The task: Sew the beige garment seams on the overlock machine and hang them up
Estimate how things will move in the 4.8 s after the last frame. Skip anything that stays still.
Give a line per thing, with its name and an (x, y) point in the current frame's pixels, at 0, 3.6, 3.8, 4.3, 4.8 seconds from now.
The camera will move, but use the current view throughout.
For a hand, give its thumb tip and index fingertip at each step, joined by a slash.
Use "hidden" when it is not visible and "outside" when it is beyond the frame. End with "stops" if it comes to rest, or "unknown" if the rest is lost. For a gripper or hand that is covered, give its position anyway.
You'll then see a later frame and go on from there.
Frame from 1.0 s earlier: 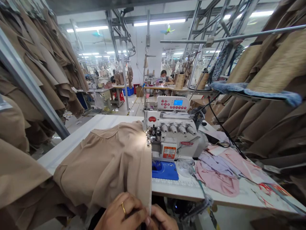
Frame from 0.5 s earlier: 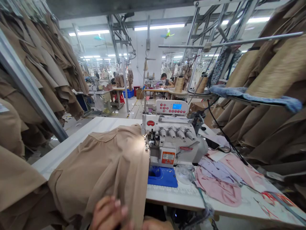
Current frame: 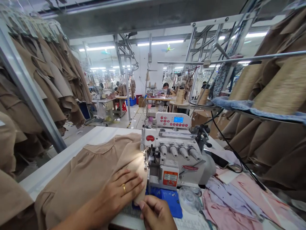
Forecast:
beige garment with checked lining: (96, 176) (76, 228) outside (81, 222) outside
left hand: (136, 195)/(146, 185) outside/(79, 192) outside/(78, 200) outside/(72, 185) outside/(79, 190)
right hand: (141, 194)/(141, 210) outside/(91, 221) (98, 212)/(105, 200) (102, 221)/(98, 200) (97, 216)/(100, 193)

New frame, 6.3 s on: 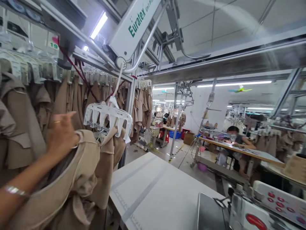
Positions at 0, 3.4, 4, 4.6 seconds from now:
beige garment with checked lining: (65, 182) (172, 82) stops
beige garment with gathered seam: hidden (86, 189) outside outside
left hand: (77, 124)/(73, 115) (106, 130)/(105, 130) (162, 172)/(165, 179) outside

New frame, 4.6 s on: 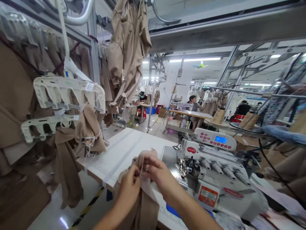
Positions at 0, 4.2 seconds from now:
beige garment with gathered seam: (140, 195) (154, 164)
beige lined fabric piece: (89, 131) (121, 157)
left hand: (143, 181)/(140, 180) (132, 120)/(136, 119)
right hand: (147, 168)/(142, 160) (146, 154)/(157, 132)

